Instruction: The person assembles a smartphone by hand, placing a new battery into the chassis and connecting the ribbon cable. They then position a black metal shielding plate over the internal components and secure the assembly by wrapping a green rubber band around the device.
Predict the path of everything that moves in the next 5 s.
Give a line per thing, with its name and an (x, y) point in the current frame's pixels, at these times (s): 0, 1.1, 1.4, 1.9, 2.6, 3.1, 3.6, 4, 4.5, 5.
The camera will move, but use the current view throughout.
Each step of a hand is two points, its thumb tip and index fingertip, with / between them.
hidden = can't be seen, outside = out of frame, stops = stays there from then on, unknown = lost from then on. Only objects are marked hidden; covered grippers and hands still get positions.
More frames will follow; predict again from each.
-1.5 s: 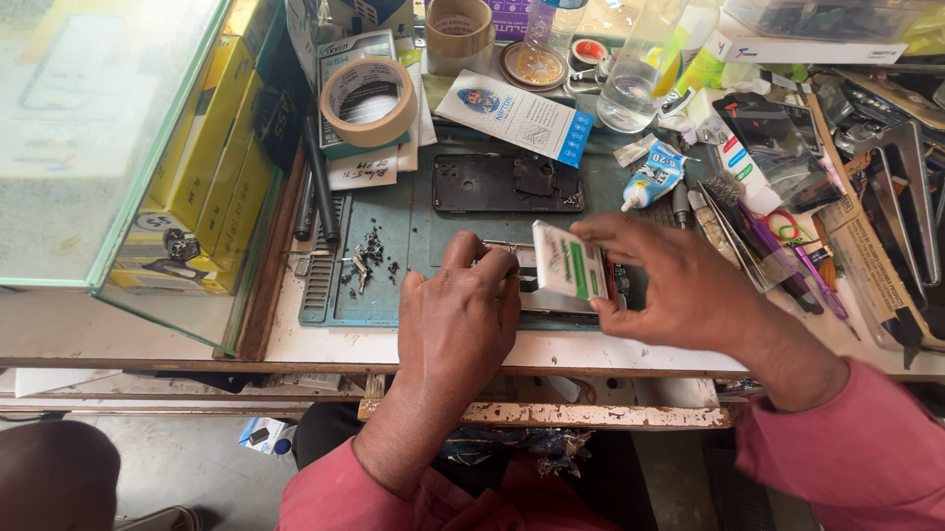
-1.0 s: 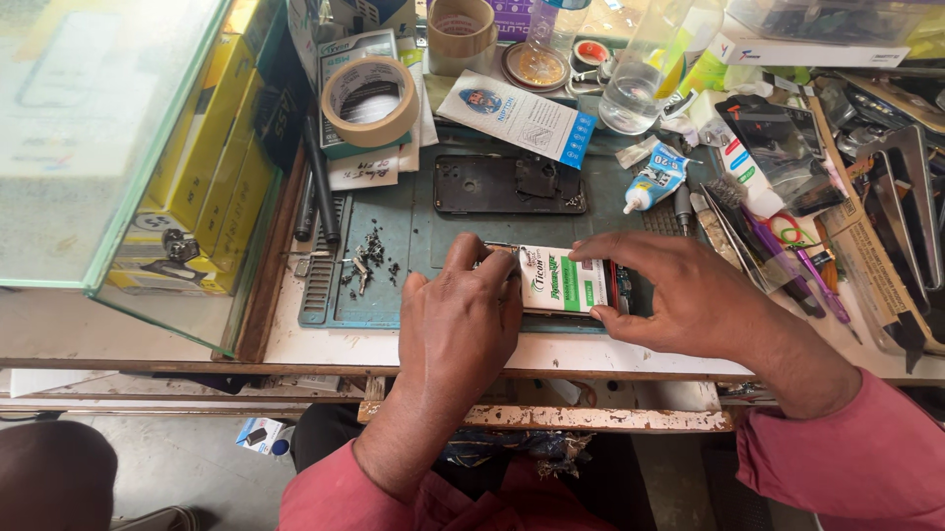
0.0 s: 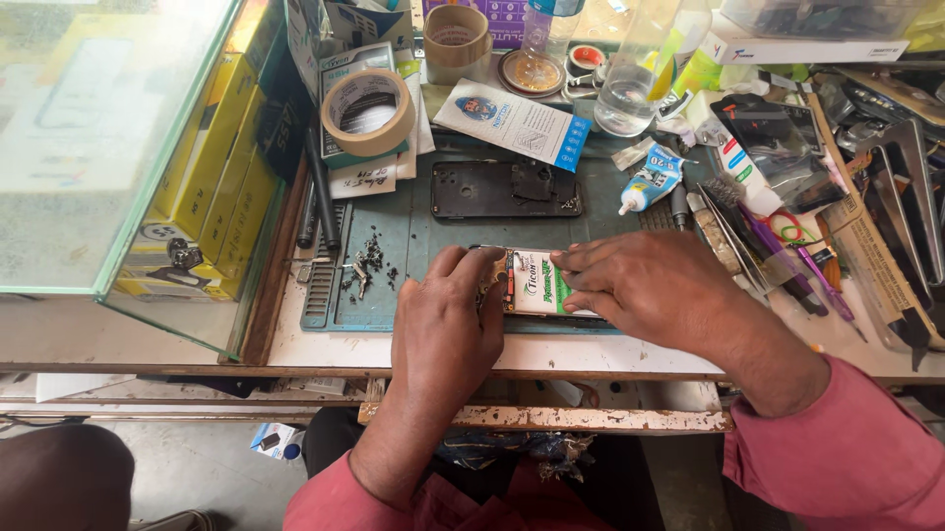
left hand: (497, 287)/(498, 255) (559, 362)/(505, 272) (568, 395)/(501, 266) (558, 396)/(498, 270) (556, 392)/(498, 272) (559, 394)/(496, 271) stops
right hand: (571, 304)/(575, 291) (537, 273)/(525, 250) (522, 267)/(513, 253) (525, 274)/(515, 256) (517, 253)/(519, 244) (519, 248)/(520, 241) (517, 262)/(521, 249) (516, 254)/(528, 247) stops

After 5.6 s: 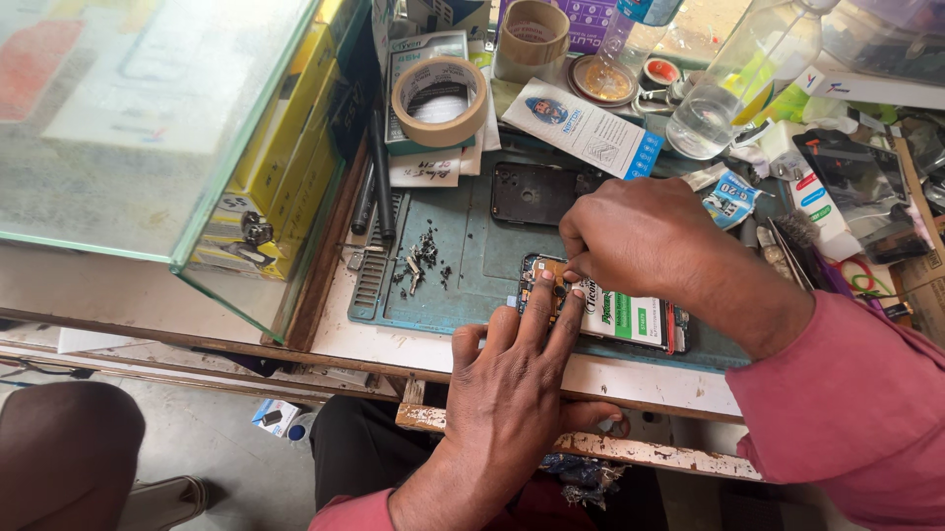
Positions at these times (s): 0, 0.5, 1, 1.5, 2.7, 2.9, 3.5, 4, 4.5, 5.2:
flat white and blue box: (582, 131) (582, 131) (582, 131) (582, 131) (582, 131) (582, 131) (582, 131) (582, 131) (582, 131) (577, 109)
left hand: (618, 423)/(573, 291) (612, 420)/(568, 287) (627, 441)/(551, 249) (603, 401)/(566, 247) (596, 364)/(567, 256) (596, 360)/(563, 253) (597, 361)/(566, 265) (593, 361)/(560, 281) (586, 360)/(551, 295) (590, 361)/(556, 295)
right hand: (576, 274)/(589, 265) (574, 272)/(584, 260) (585, 264)/(590, 256) (595, 285)/(595, 265) (662, 261)/(654, 244) (638, 300)/(634, 257) (617, 328)/(623, 264) (611, 329)/(625, 267) (623, 252)/(623, 225) (633, 168)/(613, 145)

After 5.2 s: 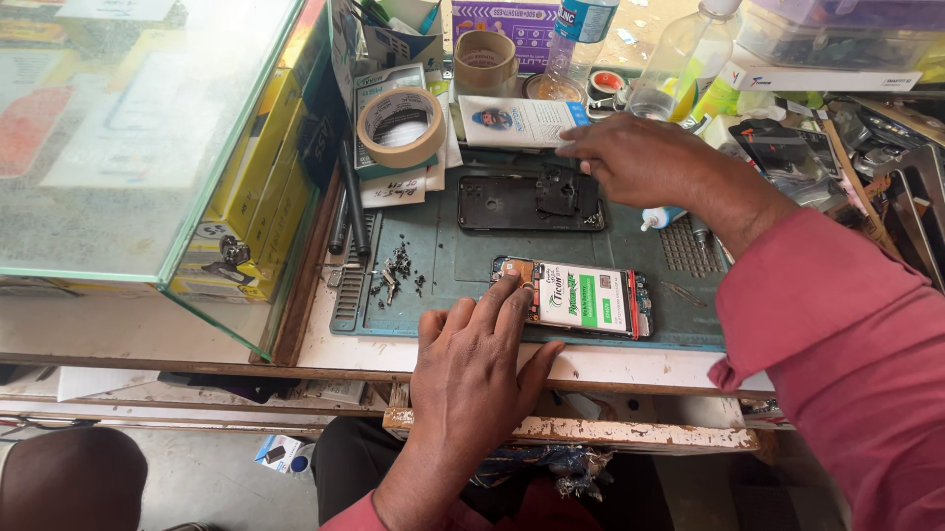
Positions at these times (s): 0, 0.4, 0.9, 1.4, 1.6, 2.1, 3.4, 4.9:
black shielding plate: (555, 195) (554, 194) (569, 149) (602, 155) (590, 178) (528, 269) (552, 227) (533, 278)
left hand: (554, 348)/(517, 290) (552, 346)/(513, 267) (553, 348)/(515, 268) (553, 348)/(512, 267) (535, 340)/(493, 267) (510, 342)/(466, 270) (562, 373)/(530, 298) (536, 352)/(473, 255)
right hand: (583, 170)/(563, 152) (571, 224)/(563, 177) (585, 187)/(572, 131) (645, 127)/(580, 141) (601, 165)/(572, 169) (533, 271)/(509, 231) (555, 229)/(538, 189) (538, 281)/(513, 238)

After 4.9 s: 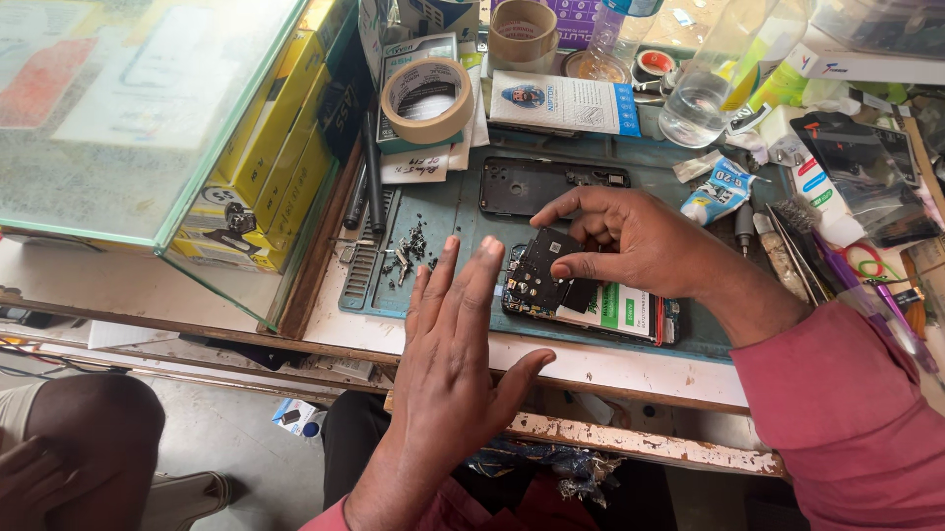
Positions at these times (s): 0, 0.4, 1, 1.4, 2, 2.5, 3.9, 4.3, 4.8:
left hand: (550, 352)/(487, 244) (527, 341)/(488, 262) (536, 345)/(523, 293) (545, 355)/(525, 312) (580, 385)/(548, 302) (583, 394)/(546, 305) (585, 395)/(550, 304) (586, 394)/(549, 302) (591, 410)/(548, 296)
right hand: (558, 275)/(535, 226) (551, 282)/(528, 237) (541, 284)/(519, 235) (539, 286)/(519, 240) (555, 271)/(543, 250) (548, 254)/(534, 243) (573, 254)/(539, 244) (554, 254)/(533, 241) (575, 259)/(558, 244)

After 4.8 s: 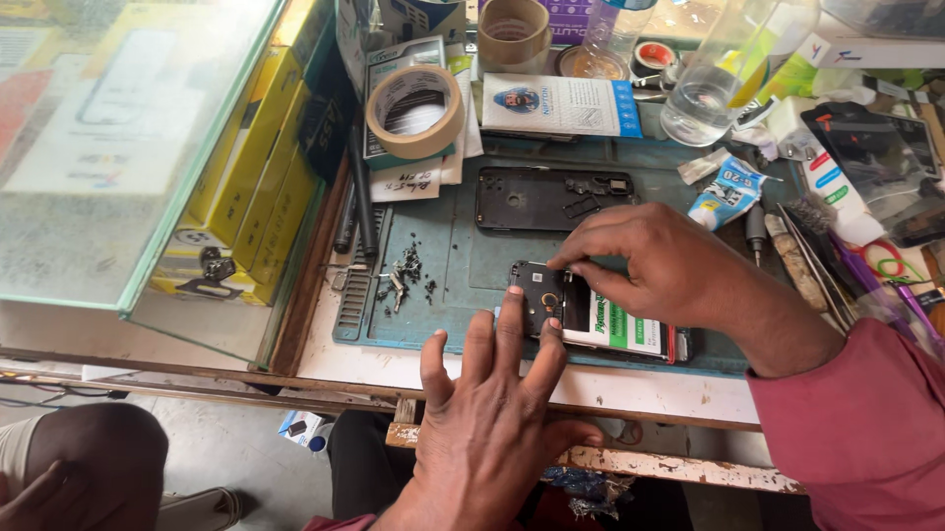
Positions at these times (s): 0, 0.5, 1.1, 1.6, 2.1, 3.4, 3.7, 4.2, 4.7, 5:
white and green phone battery: (616, 322) (616, 322) (616, 322) (616, 322) (616, 322) (616, 322) (616, 322) (616, 322) (637, 313) (669, 352)
open smartphone chassis: (598, 314) (598, 314) (598, 314) (598, 314) (598, 314) (598, 314) (598, 314) (600, 312) (613, 292) (626, 310)
black shielding plate: (548, 299) (551, 305) (544, 301) (544, 301) (544, 301) (544, 301) (544, 301) (546, 298) (560, 270) (570, 279)
grey precision screwdriver: (756, 233) (756, 233) (761, 237) (760, 218) (857, 249) (759, 272) stops
left hand: (598, 440)/(548, 321) (588, 448)/(556, 326) (592, 433)/(550, 328) (592, 435)/(551, 331) (588, 435)/(553, 330) (592, 432)/(550, 331) (591, 434)/(547, 332) (588, 431)/(546, 333) (602, 430)/(562, 315) (582, 334)/(572, 305)
right hand: (575, 280)/(557, 265) (580, 285)/(568, 276) (762, 220)/(765, 206) (742, 233)/(771, 209) (831, 231)/(806, 224) (587, 303)/(582, 272) (559, 286)/(576, 276) (552, 274)/(550, 265) (572, 251)/(569, 245) (616, 267)/(602, 251)

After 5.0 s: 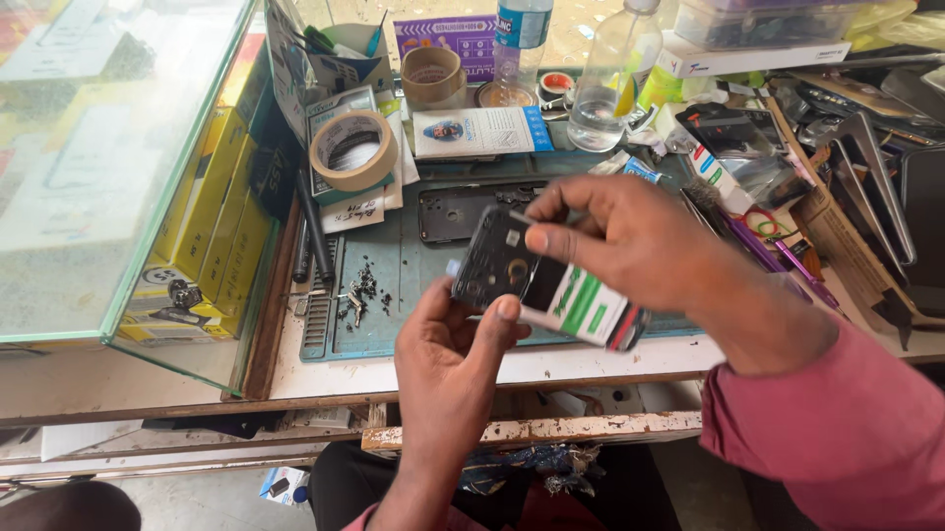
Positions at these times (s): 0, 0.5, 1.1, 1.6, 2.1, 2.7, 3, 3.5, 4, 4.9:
white and green phone battery: (579, 301) (593, 337) (589, 350) (578, 381) (592, 444) (598, 455) (597, 458) (597, 472) (596, 478) (595, 492)
open smartphone chassis: (549, 280) (559, 317) (555, 328) (551, 353) (572, 415) (584, 427) (582, 429) (587, 443) (587, 450) (590, 466)
black shielding plate: (503, 264) (516, 292) (517, 289) (520, 307) (555, 357) (566, 368) (565, 369) (579, 387) (581, 393) (590, 410)
green rubber band: (769, 230) (769, 230) (769, 230) (769, 230) (769, 230) (769, 230) (766, 223) (776, 210) (780, 221) (630, 354)
left hand: (510, 299)/(504, 281) (529, 299)/(523, 294) (531, 304)/(523, 285) (521, 307)/(558, 261) (541, 346)/(594, 311) (565, 350)/(613, 331) (565, 356)/(613, 339) (579, 375)/(617, 340) (585, 383)/(628, 368) (590, 401)/(627, 378)
right hand: (535, 245)/(525, 235) (554, 276)/(546, 267) (565, 281)/(555, 276) (581, 299)/(562, 296) (605, 363)/(618, 361) (768, 226)/(770, 220) (782, 222)/(780, 229) (797, 215)/(807, 208) (801, 220)/(797, 213) (655, 345)/(645, 332)

